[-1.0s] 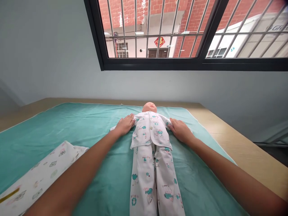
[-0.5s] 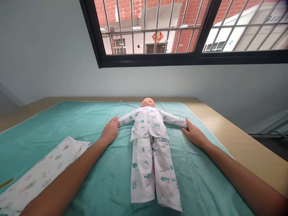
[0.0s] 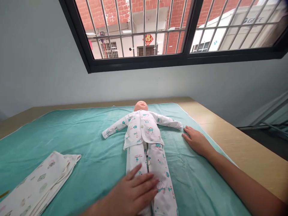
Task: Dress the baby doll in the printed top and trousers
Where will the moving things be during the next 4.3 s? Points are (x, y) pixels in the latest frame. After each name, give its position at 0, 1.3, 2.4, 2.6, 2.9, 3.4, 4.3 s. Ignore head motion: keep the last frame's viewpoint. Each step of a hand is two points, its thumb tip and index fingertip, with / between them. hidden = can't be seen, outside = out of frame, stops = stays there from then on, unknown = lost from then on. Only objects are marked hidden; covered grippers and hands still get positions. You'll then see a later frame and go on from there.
left hand: (152, 214)/(159, 196) (124, 148)/(117, 156) (118, 144)/(120, 141) stops

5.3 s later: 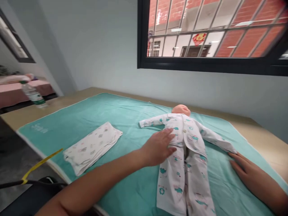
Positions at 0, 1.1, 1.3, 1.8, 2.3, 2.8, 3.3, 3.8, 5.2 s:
folded white patterned cloth: (93, 146) (96, 147) (96, 148) (101, 151) (183, 160) outside (286, 209) outside outside
left hand: (175, 148)/(175, 135) (93, 137)/(87, 144) (87, 141)/(85, 147) (83, 149)/(90, 141) (177, 164)/(169, 142) outside/(273, 206) outside/(282, 214) outside (180, 113)/(183, 113)

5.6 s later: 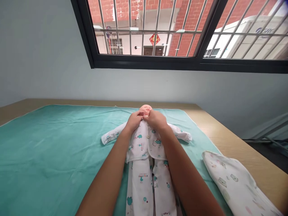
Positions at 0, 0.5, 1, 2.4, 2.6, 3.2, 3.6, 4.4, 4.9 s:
left hand: (142, 118)/(147, 115) (142, 118)/(147, 116) (145, 117)/(146, 118) (144, 117)/(145, 119) (143, 117)/(146, 119) (144, 117)/(146, 119) (144, 116)/(145, 118) (145, 116)/(148, 115) (144, 125)/(145, 126)
right hand: (143, 117)/(147, 119) (147, 118)/(147, 120) (148, 120)/(149, 120) (147, 117)/(148, 120) (147, 116)/(147, 119) (148, 115)/(148, 118) (149, 116)/(149, 118) (147, 116)/(147, 117) (147, 125)/(154, 129)

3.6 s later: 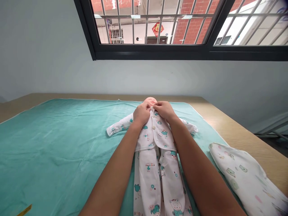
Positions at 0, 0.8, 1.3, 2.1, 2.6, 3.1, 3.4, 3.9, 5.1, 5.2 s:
left hand: (150, 108)/(150, 110) (151, 108)/(154, 107) (151, 116)/(152, 118) (157, 118)/(155, 118) (158, 119)/(154, 120) (155, 120)/(149, 121) (156, 119)/(151, 122) (155, 118)/(153, 120) stops
right hand: (155, 108)/(155, 110) (153, 107)/(154, 109) (154, 116)/(161, 120) (159, 117)/(159, 121) (160, 119)/(160, 121) (160, 118)/(161, 118) (158, 117)/(159, 119) (159, 116)/(159, 116) (157, 116)/(157, 120) (157, 116)/(158, 119)

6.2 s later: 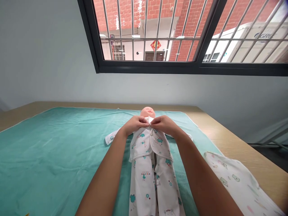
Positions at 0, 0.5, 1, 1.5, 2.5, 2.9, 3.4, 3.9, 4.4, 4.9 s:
white printed baby top: (149, 139) (150, 139) (150, 139) (150, 139) (149, 138) (150, 138) (152, 135) (150, 133) stops
left hand: (150, 126)/(148, 127) (150, 127)/(149, 128) (151, 127)/(149, 129) (150, 127)/(149, 128) (145, 135)/(145, 136) (148, 138)/(149, 137) (153, 134)/(151, 136) (149, 137)/(151, 139) (151, 136)/(152, 139) (150, 136)/(150, 139)
right hand: (152, 126)/(151, 129) (152, 127)/(151, 128) (153, 126)/(157, 130) (151, 123)/(158, 126) (148, 142)/(155, 143) (155, 137)/(162, 140) (157, 133)/(162, 135) (153, 137)/(153, 138) (156, 136)/(152, 137) (154, 134)/(152, 135)

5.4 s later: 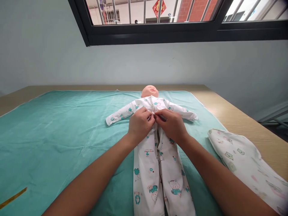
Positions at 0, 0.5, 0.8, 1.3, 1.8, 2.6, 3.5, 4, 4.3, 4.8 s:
white printed baby top: (153, 111) (153, 111) (153, 111) (154, 111) (154, 111) (157, 114) (173, 116) (171, 118) (170, 118) (161, 115)
left hand: (151, 115)/(153, 120) (151, 114)/(152, 117) (153, 114)/(154, 116) (152, 114)/(154, 117) (151, 113)/(154, 116) (142, 110)/(148, 104) (177, 102)/(177, 101) (179, 105)/(174, 108) (180, 106)/(173, 107) (164, 101)/(163, 100)
right hand: (157, 116)/(154, 117) (157, 114)/(154, 117) (158, 115)/(155, 118) (158, 115)/(155, 118) (158, 114)/(160, 119) (172, 118)/(172, 116) (191, 127)/(194, 132) (191, 129)/(191, 132) (191, 130)/(184, 125) (173, 128)/(171, 118)

